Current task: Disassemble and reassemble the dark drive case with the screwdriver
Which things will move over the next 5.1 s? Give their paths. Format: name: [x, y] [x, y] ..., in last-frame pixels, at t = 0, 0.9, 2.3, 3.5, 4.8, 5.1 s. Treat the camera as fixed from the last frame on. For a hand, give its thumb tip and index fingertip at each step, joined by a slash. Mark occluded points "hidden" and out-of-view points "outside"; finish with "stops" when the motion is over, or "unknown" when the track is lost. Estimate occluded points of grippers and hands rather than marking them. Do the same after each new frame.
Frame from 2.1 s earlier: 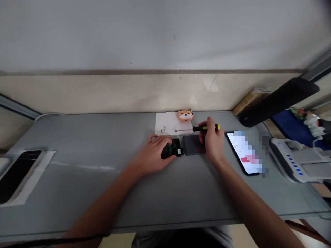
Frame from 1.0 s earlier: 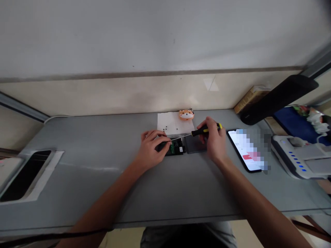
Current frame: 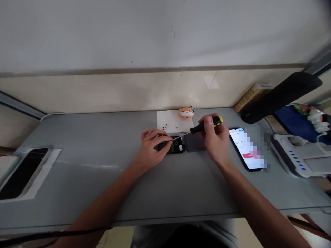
black and yellow screwdriver: [197, 129] [199, 130] [193, 122] [190, 126] [190, 126] [194, 123]
left hand: [169, 139]/[171, 142] [175, 151]/[177, 136] [175, 150]/[176, 145] stops
right hand: [207, 113]/[202, 125] [190, 124]/[193, 131] [186, 114]/[190, 123] [182, 120]/[189, 127] [196, 110]/[194, 120] [205, 104]/[191, 118]

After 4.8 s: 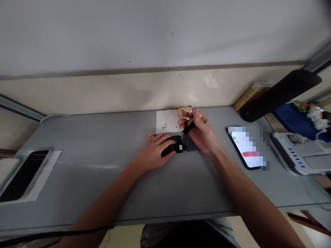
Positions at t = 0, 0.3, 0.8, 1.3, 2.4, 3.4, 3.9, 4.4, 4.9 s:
black and yellow screwdriver: [189, 127] [192, 124] [192, 123] [194, 120] [195, 124] [193, 126] [198, 122] [193, 128] [195, 126]
right hand: [194, 111]/[193, 120] [203, 104]/[189, 118] [200, 106]/[189, 117] [201, 105]/[191, 115] [202, 106]/[188, 116] [201, 108]/[191, 117] [195, 111]/[190, 122] [192, 113]/[194, 121] [196, 109]/[195, 120]

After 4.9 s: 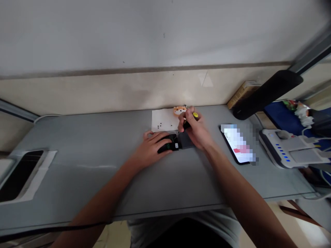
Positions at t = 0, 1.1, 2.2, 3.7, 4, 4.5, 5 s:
black and yellow screwdriver: [187, 125] [184, 117] [178, 121] [165, 120] [167, 119] [171, 118] [170, 121]
left hand: [171, 149]/[172, 144] [156, 135]/[159, 136] [159, 134]/[158, 133] [154, 136]/[159, 139] stops
right hand: [187, 108]/[188, 119] [190, 107]/[186, 112] [190, 106]/[181, 115] [155, 111]/[161, 117] [173, 105]/[166, 117] [167, 105]/[165, 115] [160, 110]/[166, 118]

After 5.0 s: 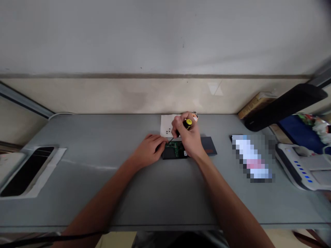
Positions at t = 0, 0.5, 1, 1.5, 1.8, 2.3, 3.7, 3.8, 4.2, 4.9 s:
black and yellow screwdriver: [184, 127] [189, 129] [211, 151] [203, 145] [196, 150] [211, 129] [202, 130] [201, 133] [198, 136] [198, 137]
dark drive case body with green circuit board: [174, 150] [175, 152] [174, 151] [174, 149] [173, 150] [182, 151] [179, 145] stops
dark gray vented drive case cover: [207, 146] [207, 146] [200, 148] [192, 148] [185, 149] [184, 148] [179, 140] stops
left hand: [164, 142]/[168, 143] [164, 143]/[167, 145] [168, 160]/[170, 140] [168, 160]/[170, 144] [173, 162]/[173, 141] [174, 160]/[175, 142] [159, 136]/[165, 135] [158, 138]/[164, 134] [164, 145]/[170, 139] [166, 144]/[169, 143]
right hand: [176, 116]/[180, 123] [186, 114]/[191, 124] [207, 159]/[201, 148] [198, 157]/[192, 149] [192, 160]/[185, 153] [227, 111]/[205, 121] [213, 117]/[200, 128] [213, 118]/[200, 131] [206, 121]/[196, 135] [206, 122]/[197, 135]

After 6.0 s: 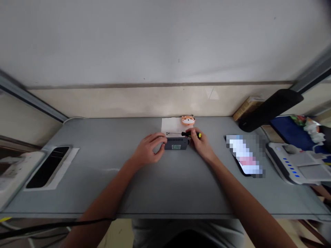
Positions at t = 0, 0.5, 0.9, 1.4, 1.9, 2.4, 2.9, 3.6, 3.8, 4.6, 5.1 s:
black and yellow screwdriver: [187, 134] [204, 131] [213, 136] [211, 136] [200, 131] [187, 132] [196, 128] [209, 126] [208, 126] [206, 135] [200, 137]
dark drive case body with green circuit board: [176, 146] [175, 146] [181, 146] [182, 146] [185, 146] [183, 148] [179, 147] [180, 150] [180, 152] hidden hidden
dark gray vented drive case cover: [176, 141] [176, 142] [182, 143] [182, 142] [185, 142] [183, 142] [179, 142] [181, 146] [181, 155] [183, 146] [183, 145]
left hand: [162, 143]/[167, 144] [161, 143]/[167, 144] [178, 144]/[181, 146] [179, 143]/[183, 144] [182, 145]/[186, 145] [177, 147]/[183, 148] [173, 138]/[173, 136] [177, 142]/[176, 141] [176, 146]/[177, 142] [172, 141]/[176, 145] [164, 141]/[170, 143]
right hand: [192, 128]/[186, 133] [215, 121]/[207, 129] [221, 126]/[219, 132] [216, 128]/[215, 133] [206, 120]/[201, 129] [191, 127]/[187, 133] [205, 119]/[195, 127] [220, 116]/[209, 125] [219, 116]/[209, 125] [214, 123]/[209, 134] [206, 126]/[202, 136]

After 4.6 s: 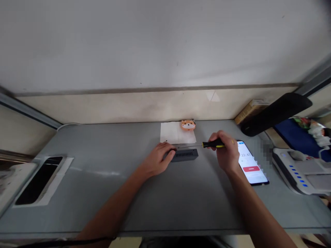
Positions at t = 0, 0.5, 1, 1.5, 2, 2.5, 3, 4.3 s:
black and yellow screwdriver: [209, 144] [202, 146] [204, 145] [189, 139] [190, 139] [215, 142] [215, 143] [226, 139]
left hand: [173, 149]/[176, 153] [164, 151]/[171, 154] [165, 151]/[174, 154] [185, 174]/[187, 178] [182, 166]/[189, 166] [176, 159]/[185, 157] [179, 158]/[189, 152] [169, 148]/[176, 148]
right hand: [218, 132]/[212, 143] [209, 135]/[204, 146] [211, 134]/[207, 143] [195, 130]/[189, 138] [197, 129]/[190, 137] [223, 126]/[218, 138] [224, 125]/[216, 139] [238, 126]/[234, 136]

